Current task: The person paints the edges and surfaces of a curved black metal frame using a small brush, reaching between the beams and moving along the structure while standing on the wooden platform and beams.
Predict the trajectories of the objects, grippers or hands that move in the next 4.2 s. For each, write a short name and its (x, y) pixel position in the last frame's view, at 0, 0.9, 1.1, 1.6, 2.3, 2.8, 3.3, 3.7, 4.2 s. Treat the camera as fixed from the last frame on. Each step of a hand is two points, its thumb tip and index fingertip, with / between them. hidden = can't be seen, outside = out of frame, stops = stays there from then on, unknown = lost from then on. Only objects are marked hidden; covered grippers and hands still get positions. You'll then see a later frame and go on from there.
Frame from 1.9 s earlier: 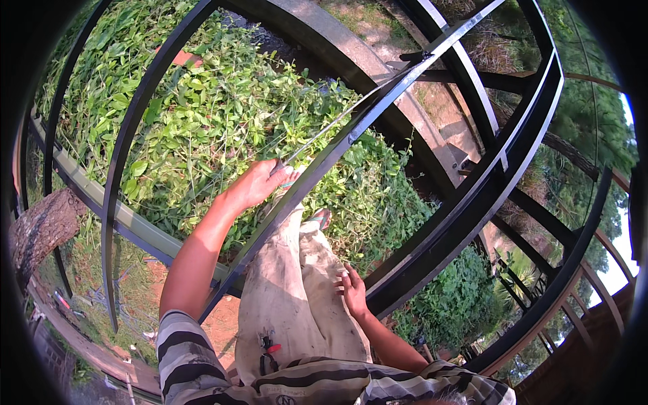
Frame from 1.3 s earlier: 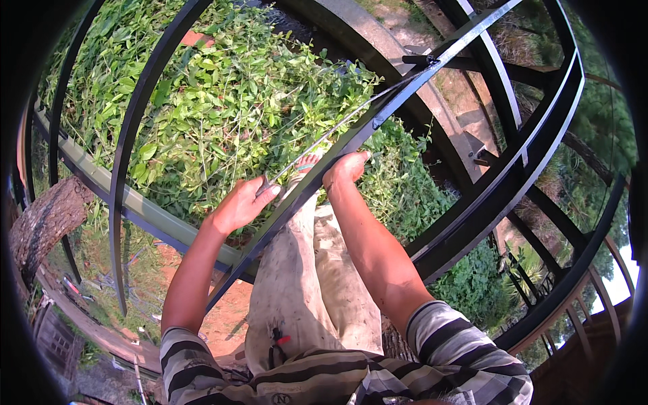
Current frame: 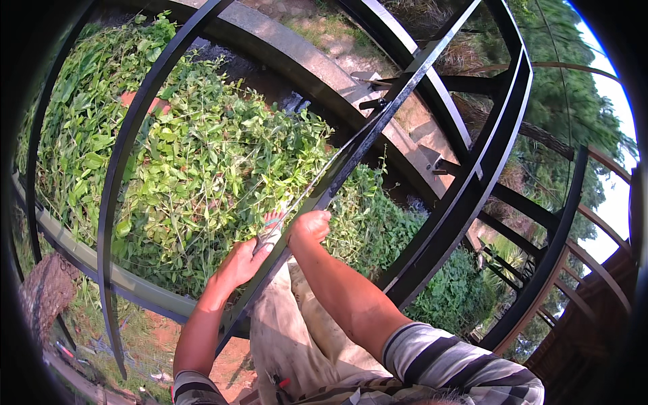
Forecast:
long-handled mini paint roller: (319, 174) (370, 97) (378, 111) (376, 126) (373, 112) (375, 121) (374, 116) (386, 96) (395, 87)
left hand: (272, 245)/(266, 245) (355, 126)/(337, 145) (358, 147)/(341, 161) (350, 174)/(336, 183) (353, 157)/(336, 170) (359, 166)/(340, 180) (357, 167)/(337, 183) (376, 141)/(354, 164) (382, 133)/(364, 152)

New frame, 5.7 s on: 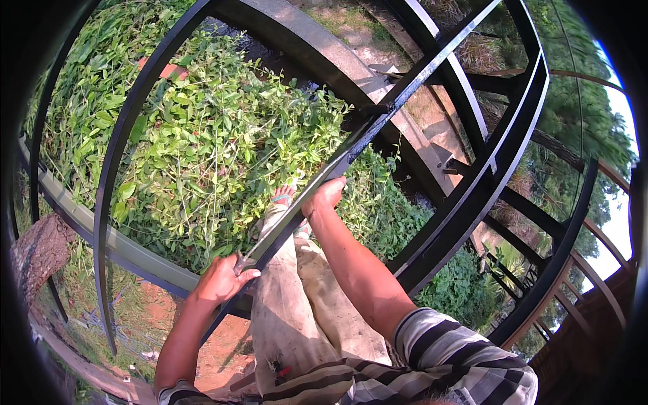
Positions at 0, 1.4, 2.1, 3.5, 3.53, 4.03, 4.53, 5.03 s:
long-handled mini paint roller: (304, 194) (255, 252) (279, 239) (385, 148) (374, 154) (333, 227) (368, 241) (339, 263)
left hand: (257, 271)/(247, 263) (199, 314)/(197, 309) (244, 332)/(229, 326) (333, 217)/(313, 204) (319, 232)/(300, 221) (309, 326)/(297, 323) (322, 320)/(323, 310) (270, 313)/(267, 306)
right hand: (347, 179)/(324, 178) (324, 279)/(330, 265) (329, 278)/(335, 265) (313, 293)/(315, 286) (313, 293)/(314, 286) (318, 320)/(307, 308) (362, 316)/(359, 313) (382, 315)/(387, 307)

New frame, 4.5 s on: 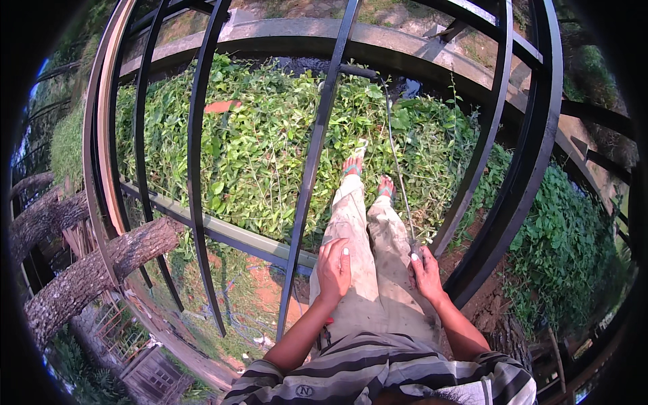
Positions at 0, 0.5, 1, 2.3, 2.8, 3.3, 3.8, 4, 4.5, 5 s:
long-handled mini paint roller: (397, 167) (388, 204) (396, 196) (264, 181) (275, 239) (298, 285) (307, 257) (303, 274) (303, 251) (308, 222)
left hand: (345, 251)/(345, 240) (313, 255)/(311, 248) (317, 273)/(317, 269) (317, 252)/(317, 243) (293, 300)/(292, 300) (276, 336)/(272, 336) (271, 309)/(270, 304) (265, 319)/(264, 313) (267, 303)/(266, 298) (275, 278)/(275, 273)
right hand: (412, 257)/(412, 256) (453, 264)/(455, 250) (451, 262)/(459, 251) (323, 250)/(326, 234) (343, 254)/(334, 240) (411, 232)/(411, 221) (401, 238)/(402, 228) (402, 242)/(400, 232) stops

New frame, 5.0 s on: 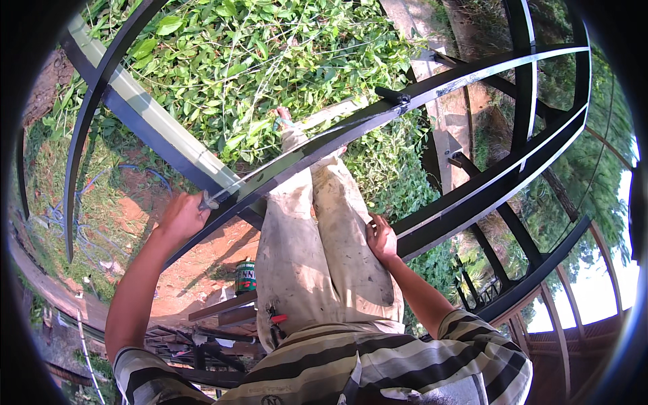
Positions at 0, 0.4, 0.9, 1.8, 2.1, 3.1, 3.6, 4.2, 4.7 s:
long-handled mini paint roller: (289, 152) (283, 165) (366, 120) (413, 103) (427, 109) (342, 137) (344, 132) (367, 112) (318, 153)
left hand: (204, 214)/(202, 205) (203, 226)/(199, 218) (314, 239)/(300, 219) (260, 278)/(259, 274) (265, 285)/(264, 283) (273, 276)/(274, 273) (270, 273)/(272, 270) (276, 270)/(278, 268) (278, 266)/(279, 263)
right hand: (371, 226)/(371, 214) (369, 223)/(369, 211) (302, 221)/(308, 201) (499, 96)/(502, 87) (515, 92)/(517, 84) (428, 91)/(426, 71) (436, 78)/(426, 59) (451, 66)/(440, 48) (401, 120)/(399, 102)

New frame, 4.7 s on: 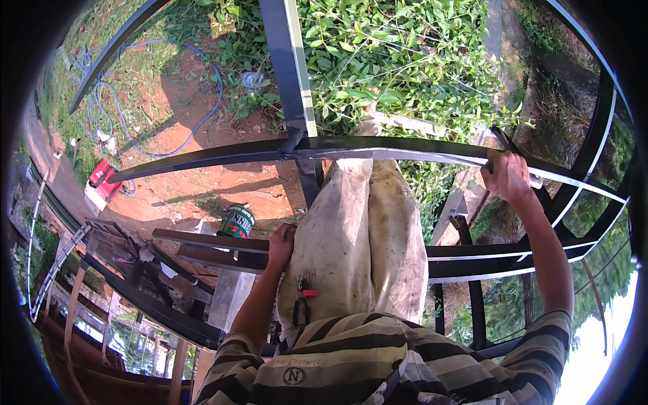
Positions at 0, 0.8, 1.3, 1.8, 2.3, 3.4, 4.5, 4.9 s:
long-handled mini paint roller: (405, 151) (451, 152) (426, 137) (515, 168) (436, 177) (350, 171) (383, 148) (379, 143)
left hand: (293, 229)/(294, 226) (292, 226)/(293, 224) (299, 226)/(300, 223) (319, 219)/(319, 214) (316, 223)/(314, 219) (311, 194)/(308, 190) (319, 254)/(312, 256) (351, 228)/(337, 206)
right hand: (487, 170)/(492, 156) (533, 165)/(537, 151) (513, 155)/(517, 139) (562, 260)/(563, 250) (501, 228)/(510, 226) (351, 246)/(358, 210) (403, 244)/(407, 210) (406, 238)/(408, 206)

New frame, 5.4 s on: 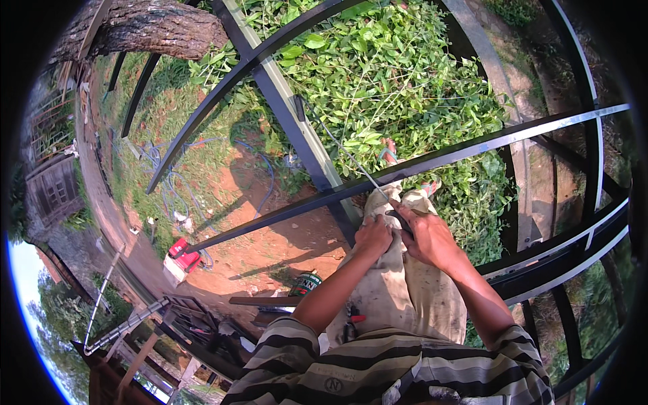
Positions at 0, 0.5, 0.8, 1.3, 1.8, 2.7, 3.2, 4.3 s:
long-handled mini paint roller: (354, 164) (344, 173) (321, 135) (303, 88) (302, 91) (474, 207) (555, 308) (528, 366)
left hand: (390, 228)/(380, 220) (373, 228)/(378, 218) (390, 226)/(379, 215) (388, 223)/(381, 219) (377, 221)/(371, 217) (388, 208)/(380, 201) (436, 167)/(431, 159) (433, 110)/(432, 107)
right hand: (405, 232)/(398, 202) (369, 233)/(369, 206) (352, 199)/(351, 176) (328, 145)/(328, 128) (325, 148)/(325, 132) (455, 304)/(467, 274) (498, 347)/(517, 330) (498, 374)/(503, 357)

